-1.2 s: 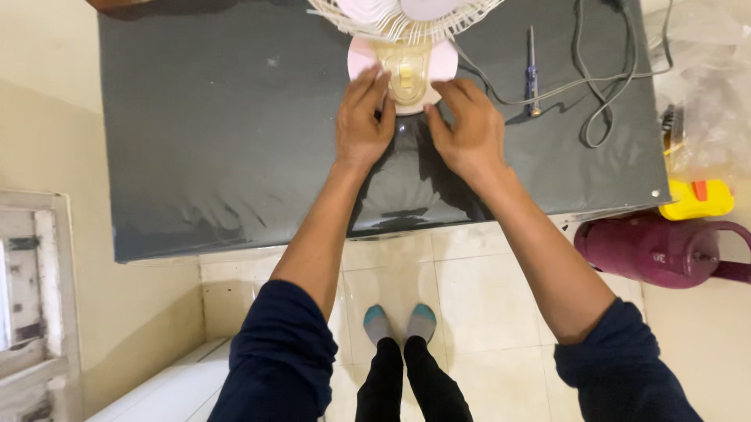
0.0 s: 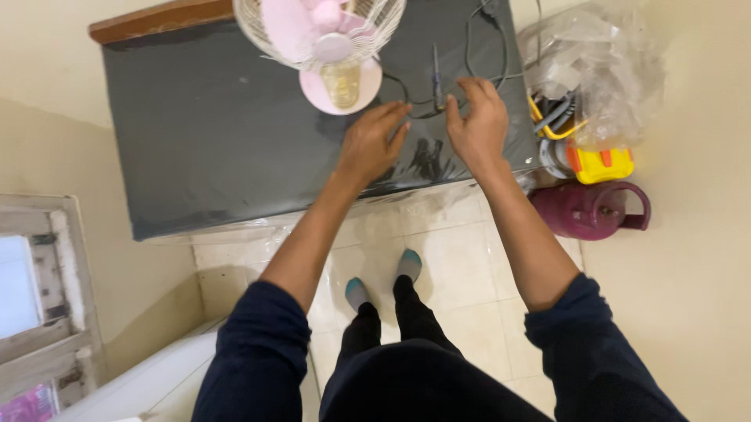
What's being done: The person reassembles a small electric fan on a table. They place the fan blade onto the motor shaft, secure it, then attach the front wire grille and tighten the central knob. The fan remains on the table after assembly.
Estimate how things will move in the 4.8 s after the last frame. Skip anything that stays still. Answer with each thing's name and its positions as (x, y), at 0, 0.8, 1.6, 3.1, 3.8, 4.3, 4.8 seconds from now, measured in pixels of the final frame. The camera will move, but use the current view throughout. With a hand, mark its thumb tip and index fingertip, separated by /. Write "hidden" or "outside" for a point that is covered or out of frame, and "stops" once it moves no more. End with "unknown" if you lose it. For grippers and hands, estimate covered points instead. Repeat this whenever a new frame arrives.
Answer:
blue-handled screwdriver: (437, 80) (442, 66) (454, 57) (345, 153) (354, 146) stops
grey power cord with plug: (483, 64) (483, 64) (483, 64) (483, 64) (483, 64) (501, 68) (477, 71)
left hand: (407, 123)/(408, 104) (436, 62)/(444, 53) (443, 48)/(447, 42) (328, 156)/(329, 148) (455, 104)/(454, 84) (484, 90)/(489, 84) (460, 97)/(461, 100)
right hand: (451, 95)/(459, 78) (453, 55)/(454, 52) (469, 58)/(472, 51) (356, 149)/(352, 141) (493, 67)/(504, 63) (513, 67)/(529, 67) (483, 71)/(492, 53)

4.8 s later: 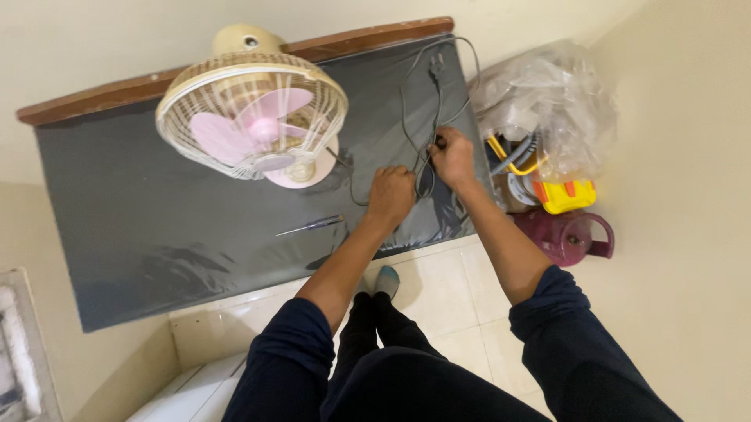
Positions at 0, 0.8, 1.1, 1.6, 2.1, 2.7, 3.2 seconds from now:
pink and cream table fan: (261, 117) (261, 117) (263, 113) (274, 110) (270, 111) (262, 115) (244, 128)
grey power cord with plug: (424, 150) (369, 152) (380, 155) stops
left hand: (408, 182)/(410, 183) (316, 208)/(299, 189) (287, 194)/(245, 163) (280, 198)/(249, 170) (277, 195)/(249, 174) (273, 196)/(245, 178) (215, 283)/(201, 263)
right hand: (430, 148)/(437, 131) (364, 162)/(369, 141) (305, 172)/(311, 144) (298, 177)/(308, 153) (295, 179)/(304, 156) (294, 182)/(299, 152) (376, 232)/(386, 213)

